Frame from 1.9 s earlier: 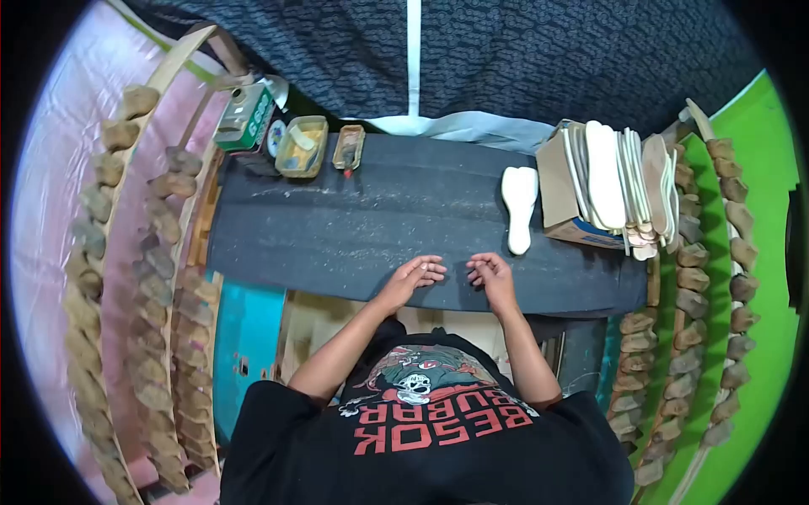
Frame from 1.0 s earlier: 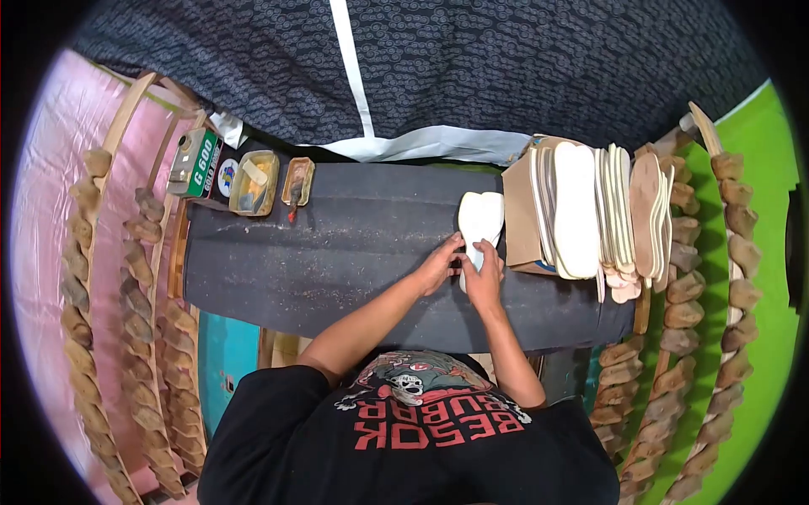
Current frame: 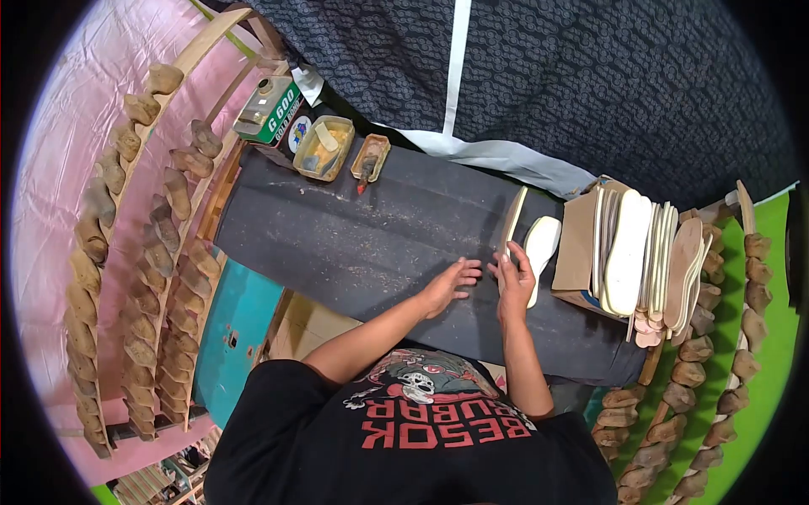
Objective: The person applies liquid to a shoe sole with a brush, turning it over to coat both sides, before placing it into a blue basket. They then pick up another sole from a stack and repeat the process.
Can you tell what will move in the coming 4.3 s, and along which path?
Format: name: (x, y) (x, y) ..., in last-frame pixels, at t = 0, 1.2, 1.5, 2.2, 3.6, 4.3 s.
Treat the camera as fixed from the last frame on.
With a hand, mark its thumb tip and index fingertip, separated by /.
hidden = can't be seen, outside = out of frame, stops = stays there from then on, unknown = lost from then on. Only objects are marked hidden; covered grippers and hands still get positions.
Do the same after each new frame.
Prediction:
white and tan shoe sole: (512, 227) (344, 232) (331, 225) (332, 217) (353, 201) (345, 224)
red-handled brush: (365, 174) (365, 174) (365, 174) (365, 155) (372, 151) (347, 168)
left hand: (465, 259)/(481, 265) (305, 214)/(335, 202) (292, 215)/(323, 199) (295, 209)/(331, 197) (315, 193)/(353, 182) (314, 199)/(352, 193)
right hand: (503, 256)/(507, 244) (401, 226)/(391, 235) (375, 200)/(379, 176) (353, 146)/(363, 148) (364, 138)/(374, 142) (335, 156)/(345, 157)

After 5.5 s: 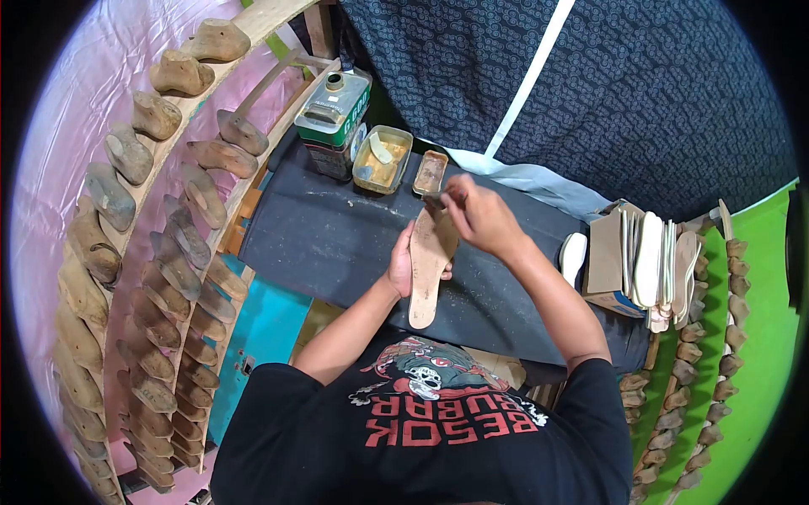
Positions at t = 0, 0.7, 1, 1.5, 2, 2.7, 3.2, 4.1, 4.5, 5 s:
white and tan shoe sole: (429, 263) (429, 264) (432, 265) (424, 260) (407, 266) (363, 270) (388, 259) (433, 236) stops
red-handled brush: (445, 205) (453, 253) (479, 208) (470, 210) (440, 209) (434, 169) (431, 168) (470, 209) (441, 241) (432, 257)
left hand: (411, 219)/(448, 228) (412, 219)/(450, 224) (414, 221)/(457, 233) (404, 216)/(447, 227) (387, 227)/(426, 234) (339, 240)/(375, 234) (365, 235)/(396, 236) (411, 208)/(446, 222) (409, 208)/(441, 210) (412, 216)/(442, 215)
right hand: (447, 200)/(452, 188) (453, 257)/(458, 246) (482, 211)/(488, 196) (472, 214)/(477, 198) (442, 206)/(449, 193) (433, 158)/(440, 153) (428, 163)/(435, 155) (466, 212)/(475, 199) (437, 246)/(441, 230) (432, 263)/(432, 249)

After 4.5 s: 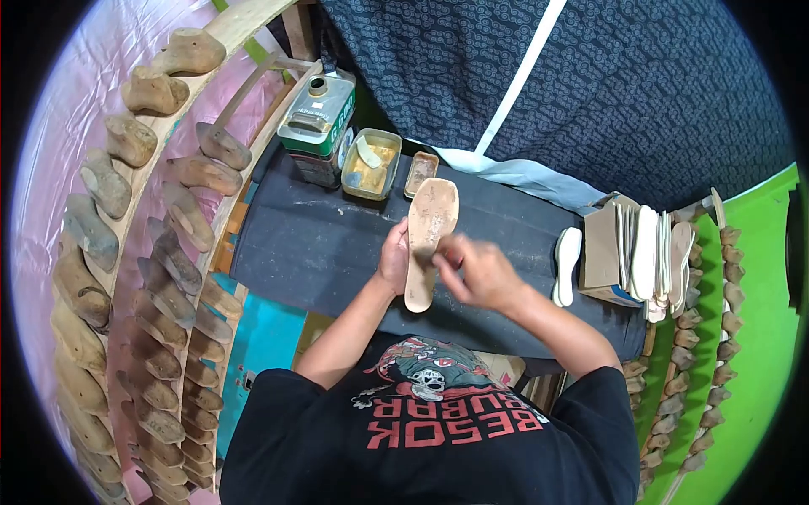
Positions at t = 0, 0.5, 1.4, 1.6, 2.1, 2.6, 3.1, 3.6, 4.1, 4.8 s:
white and tan shoe sole: (426, 242) (427, 247) (425, 247) (422, 249) (425, 255) (403, 257) (368, 255) (394, 234) (437, 211) (436, 210)
red-handled brush: (444, 258) (435, 275) (428, 274) (428, 266) (438, 241) (426, 238) (421, 176) (455, 189) (463, 268) (467, 241)
left hand: (405, 219)/(438, 219) (409, 227)/(439, 224) (406, 228)/(436, 225) (403, 233)/(433, 230) (409, 236)/(437, 234) (386, 247)/(412, 245) (347, 250)/(370, 243) (375, 231)/(398, 230) (410, 203)/(441, 208) (408, 199)/(436, 201)
right hand: (439, 262)/(443, 246) (436, 281)/(436, 267) (429, 283)/(431, 270) (431, 274)/(433, 260) (441, 240)/(446, 227) (428, 230)/(432, 218) (421, 164)/(429, 162) (474, 166)/(469, 171) (460, 267)/(468, 257) (465, 241)/(476, 229)

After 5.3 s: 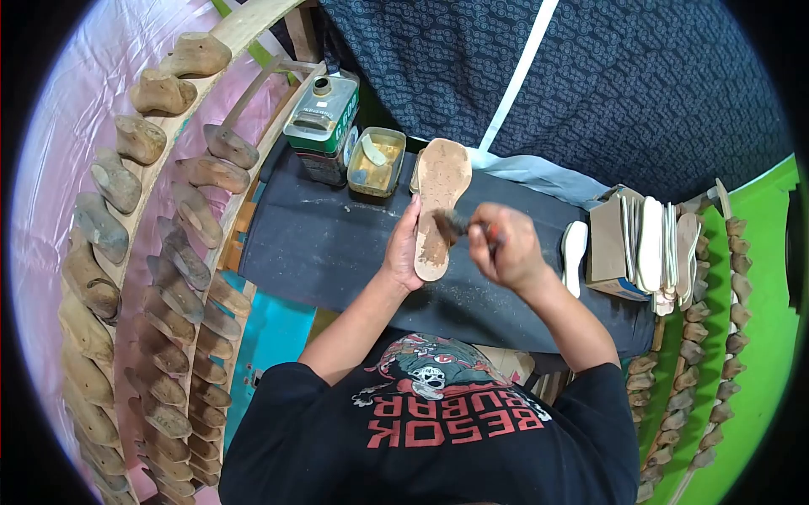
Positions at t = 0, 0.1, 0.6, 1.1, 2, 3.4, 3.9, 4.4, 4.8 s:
white and tan shoe sole: (439, 206) (433, 204) (418, 200) (425, 202) (408, 212) (420, 223) (416, 222) (431, 212) (435, 207)
red-handled brush: (466, 229) (451, 264) (451, 263) (446, 273) (426, 277) (468, 284) (476, 261) (468, 252) (474, 253)
left hand: (411, 193)/(442, 196) (408, 198)/(438, 202) (392, 196)/(421, 195) (400, 193)/(430, 194) (385, 210)/(414, 208) (392, 221)/(424, 215) (391, 222)/(423, 216) (401, 210)/(431, 202) (411, 204)/(428, 187)
right hand: (467, 229)/(477, 223) (451, 265)/(461, 257) (454, 265)/(460, 256) (447, 276)/(452, 267) (420, 275)/(428, 265) (467, 272)/(476, 267) (477, 250)/(487, 249) (479, 250)/(484, 244) (475, 249)/(480, 239)

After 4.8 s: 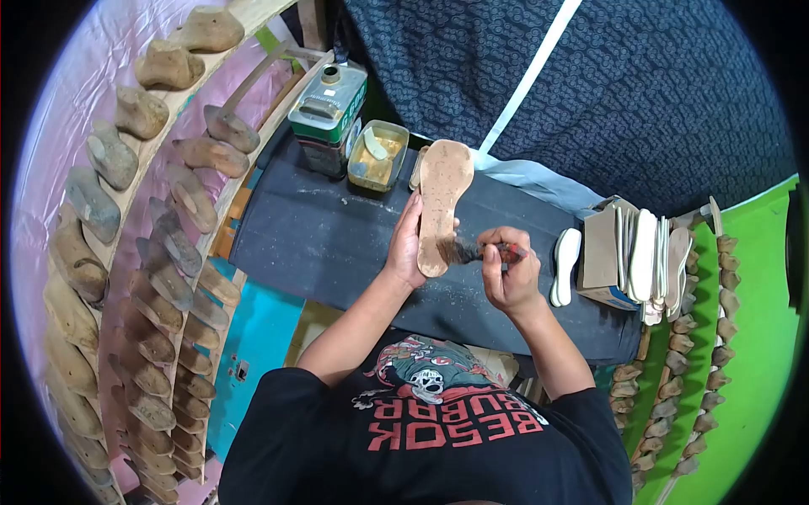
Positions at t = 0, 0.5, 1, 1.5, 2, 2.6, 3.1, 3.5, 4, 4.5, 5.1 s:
white and tan shoe sole: (440, 205) (456, 197) (476, 198) (458, 187) (461, 185) (468, 189) (467, 214) (462, 221) (426, 272) (399, 256) (395, 258)
red-handled brush: (482, 252) (480, 256) (502, 262) (493, 245) (499, 226) (509, 240) (496, 263) (505, 251) (462, 164) (427, 179) (420, 188)
left hand: (417, 199)/(434, 184) (439, 187)/(454, 178) (457, 181)/(482, 190) (437, 172)/(463, 177) (434, 172)/(462, 174) (444, 175)/(469, 178) (449, 205)/(467, 206) (447, 221)/(450, 208) (410, 274)/(417, 262) (381, 252)/(394, 244) (377, 250)/(392, 245)
right hand: (482, 248)/(489, 239) (484, 250)/(495, 245) (512, 251)/(523, 247) (499, 235)/(508, 228) (510, 217)/(517, 212) (521, 232)/(530, 230) (504, 253)/(512, 249) (519, 240)/(523, 233) (476, 159)/(476, 159) (433, 185)/(431, 172) (448, 198)/(455, 172)

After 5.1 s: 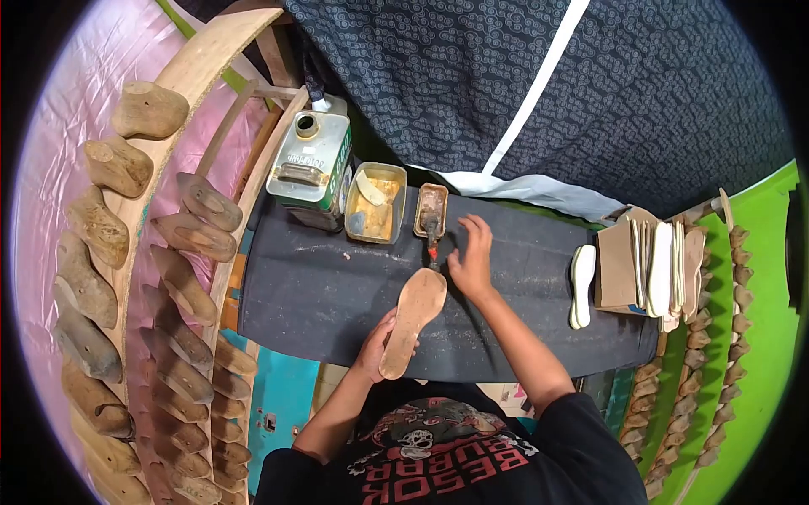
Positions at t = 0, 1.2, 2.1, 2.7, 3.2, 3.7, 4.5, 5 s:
white and tan shoe sole: (411, 321) (478, 391) (419, 499) (389, 493) (380, 494) (357, 477) (348, 463) (346, 469)
left hand: (391, 318)/(405, 306) (414, 420)/(438, 404) outside outside/(388, 502) outside/(375, 500) (343, 491)/(355, 486) (332, 479)/(337, 475) (345, 492)/(346, 487)
right hand: (459, 248)/(464, 221) (504, 342)/(490, 358) (424, 484)/(420, 479) (376, 485)/(375, 478) (381, 481)/(377, 469) (354, 467)/(351, 458) (352, 453)/(354, 439) (359, 459)/(359, 455)

